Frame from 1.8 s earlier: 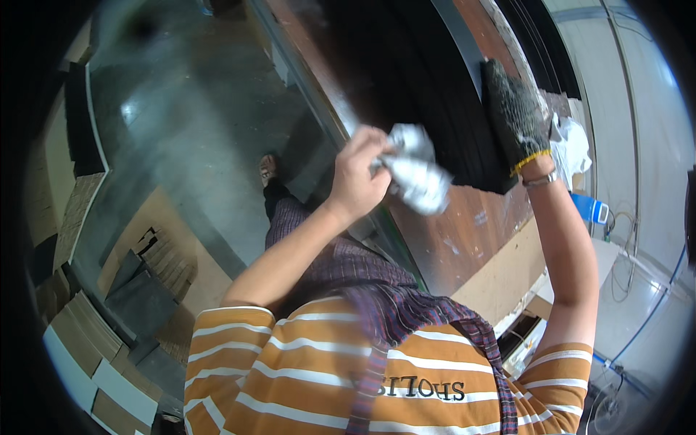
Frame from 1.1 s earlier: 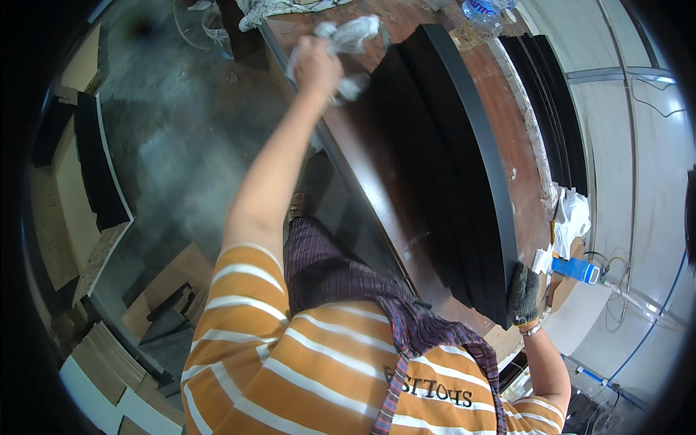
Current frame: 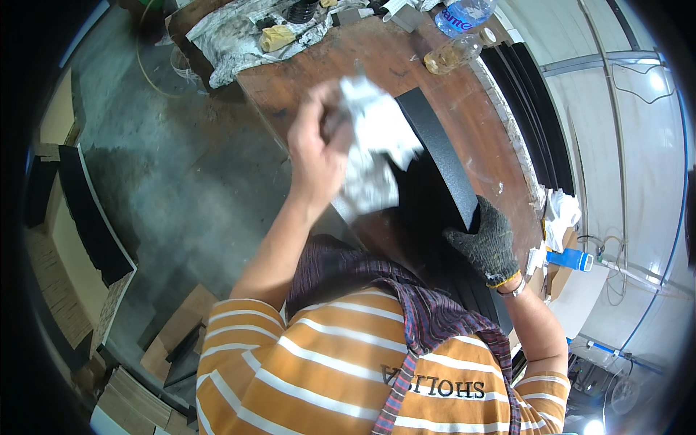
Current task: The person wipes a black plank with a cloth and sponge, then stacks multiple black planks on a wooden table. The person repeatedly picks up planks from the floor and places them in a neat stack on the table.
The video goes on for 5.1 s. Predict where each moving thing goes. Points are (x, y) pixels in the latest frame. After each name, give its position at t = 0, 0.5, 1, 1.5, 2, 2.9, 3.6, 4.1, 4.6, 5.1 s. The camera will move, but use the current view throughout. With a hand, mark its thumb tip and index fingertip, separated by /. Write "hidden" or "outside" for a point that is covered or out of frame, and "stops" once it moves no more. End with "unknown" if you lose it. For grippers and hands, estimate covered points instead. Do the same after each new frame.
stack of black planks: (446, 201) (433, 196) (434, 200) (481, 276) (477, 277) (444, 232) (377, 243) (416, 264) (413, 273) (390, 279)
stained white cloth: (372, 141) (342, 124) (336, 155) (350, 114) (455, 205) (354, 49) (396, 44) stops
left hand: (354, 123)/(348, 93) (333, 146)/(338, 125) (334, 177)/(332, 171) (311, 104)/(334, 86) (420, 207)/(469, 196) (325, 33)/(326, 25) (355, 58)/(349, 64) (320, 79)/(316, 103) (321, 69)/(306, 97) (477, 253)/(458, 248)
right hand: (449, 232)/(470, 216) (446, 229)/(472, 212) (444, 225)/(468, 198) (464, 267)/(491, 238) (477, 291)/(480, 280) (470, 302)/(488, 283) (527, 332)/(523, 321) (485, 316)/(465, 310) (474, 326)/(461, 318) (441, 325)/(440, 314)

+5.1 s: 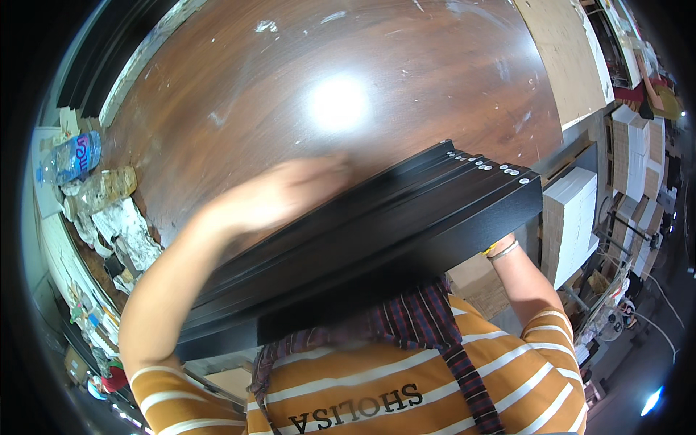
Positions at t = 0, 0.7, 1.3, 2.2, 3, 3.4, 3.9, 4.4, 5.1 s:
stack of black planks: (364, 250) (370, 248) (377, 253) (324, 217) (289, 300) (393, 205) (379, 200) (370, 214) (284, 279)
yellow sponge: (169, 313) (169, 313) (169, 313) (169, 313) (91, 280) (552, 172) (518, 77) (445, 87) (200, 279)
left hand: (338, 180)/(343, 161) (434, 163)/(423, 156) (475, 175)/(451, 169) (141, 324)/(144, 326) (111, 314)/(84, 291) (530, 168)/(565, 193) (526, 63)/(535, 85) (401, 90)/(462, 83) (177, 310)/(182, 286)
right hand: (472, 184)/(457, 175) (470, 187)/(456, 178) (489, 186)/(476, 179) (440, 222)/(440, 220) (317, 312)/(283, 259) (300, 291)/(298, 265) (298, 292)/(297, 275) (304, 294)/(301, 273) (318, 290)/(318, 248)

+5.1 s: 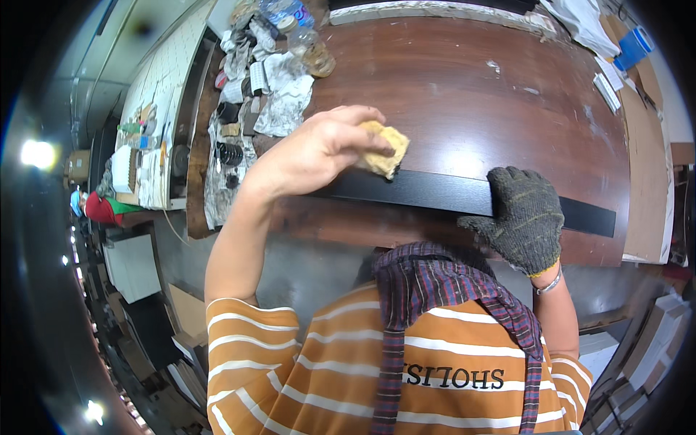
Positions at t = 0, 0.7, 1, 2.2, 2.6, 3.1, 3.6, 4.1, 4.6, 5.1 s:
stack of black planks: (451, 196) (424, 187) (425, 186) (425, 178) (426, 182) (428, 186) (424, 186) (446, 187) (436, 185) (414, 189)
stained white cloth: (285, 103) (285, 103) (285, 103) (285, 103) (290, 93) (291, 162) (293, 157) (268, 93) stops
yellow sponge: (383, 149) (242, 195) (252, 161) (239, 195) stops
left hand: (338, 149)/(373, 135) (240, 205)/(239, 191) (251, 189)/(243, 163) (262, 168)/(260, 158) (296, 117)/(281, 103) (272, 168)/(271, 136) (267, 164)/(256, 154) (309, 173)/(322, 168) (317, 185)/(327, 176) (304, 195)/(322, 186)
right hand: (468, 220)/(496, 186) (479, 219)/(502, 179) (483, 219)/(504, 179) (492, 221)/(509, 178) (486, 223)/(507, 180) (485, 225)/(509, 183) (485, 221)/(506, 181) (616, 220)/(616, 204) (562, 171)/(555, 160) (491, 107)/(490, 98)

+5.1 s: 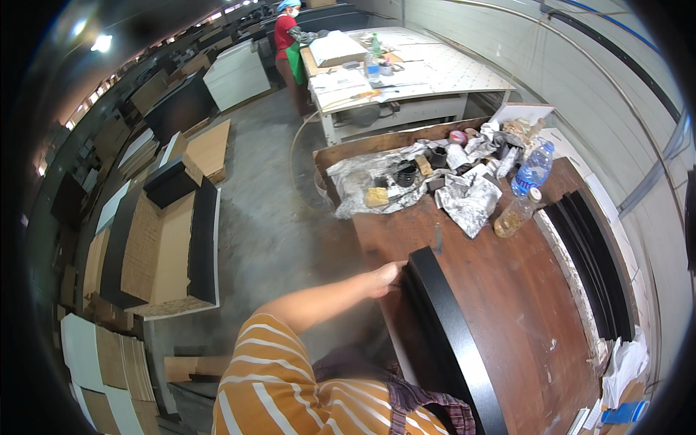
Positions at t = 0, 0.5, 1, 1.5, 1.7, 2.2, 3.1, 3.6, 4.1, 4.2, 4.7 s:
stack of black planks: (446, 343) (373, 335) (237, 277) (195, 230) (189, 213) (180, 198) (180, 204) (181, 204) (173, 196) stops
left hand: (408, 262)/(417, 271) (290, 274)/(304, 277) (185, 259)/(193, 260) (155, 242)/(164, 240) (152, 233)/(159, 230) (149, 214)/(154, 212) (157, 216)/(161, 215) (158, 215)/(163, 216) (156, 203)/(161, 205) (159, 200)/(162, 202) (163, 199)/(165, 202)
right hand: (527, 359)/(531, 354) (500, 361)/(502, 357) (346, 306)/(356, 304) (267, 189)/(257, 200) (251, 167)/(243, 176) (228, 164)/(223, 170) (216, 180)/(212, 186) (208, 188)/(210, 191) (202, 171)/(202, 179) (196, 174)/(198, 180) (195, 181)/(199, 184)

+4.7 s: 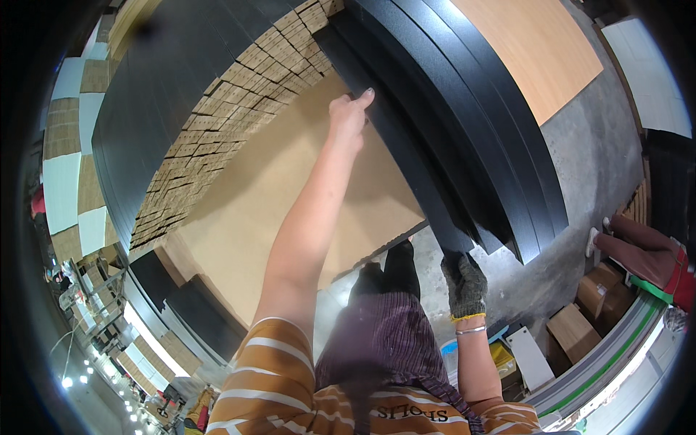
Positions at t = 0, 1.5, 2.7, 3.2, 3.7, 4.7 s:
stack of black planks: (402, 141) (409, 150) (412, 161) (422, 158) (433, 155) (430, 152)
left hand: (370, 92)/(369, 96) (394, 132)/(386, 138) (397, 141)/(387, 141) (425, 184)/(422, 172) (435, 133)/(421, 122) (446, 199)/(446, 161)
right hand: (464, 261)/(460, 252) (441, 259)/(444, 256) (442, 263)/(447, 254) (479, 306)/(488, 294) (498, 273)/(511, 264) (483, 237)/(499, 224)

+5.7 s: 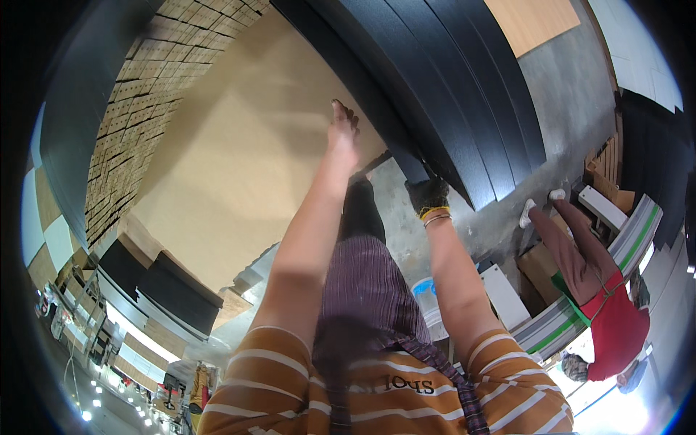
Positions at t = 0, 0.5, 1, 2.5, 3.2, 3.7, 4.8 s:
stack of black planks: (364, 92) (350, 70) (329, 57) (363, 170) (337, 57) stops
left hand: (336, 100)/(347, 106) (321, 74)/(338, 76) (286, 17)/(302, 19) (277, 211)/(267, 218) (266, 219)/(260, 229) (280, 236)/(280, 233) (345, 343)/(349, 339)
right hand: (411, 173)/(418, 165) (405, 172)/(414, 156) (410, 173)/(417, 160) (390, 150)/(395, 146) (421, 163)/(424, 158) (410, 259)/(413, 261) (277, 275)/(279, 262)

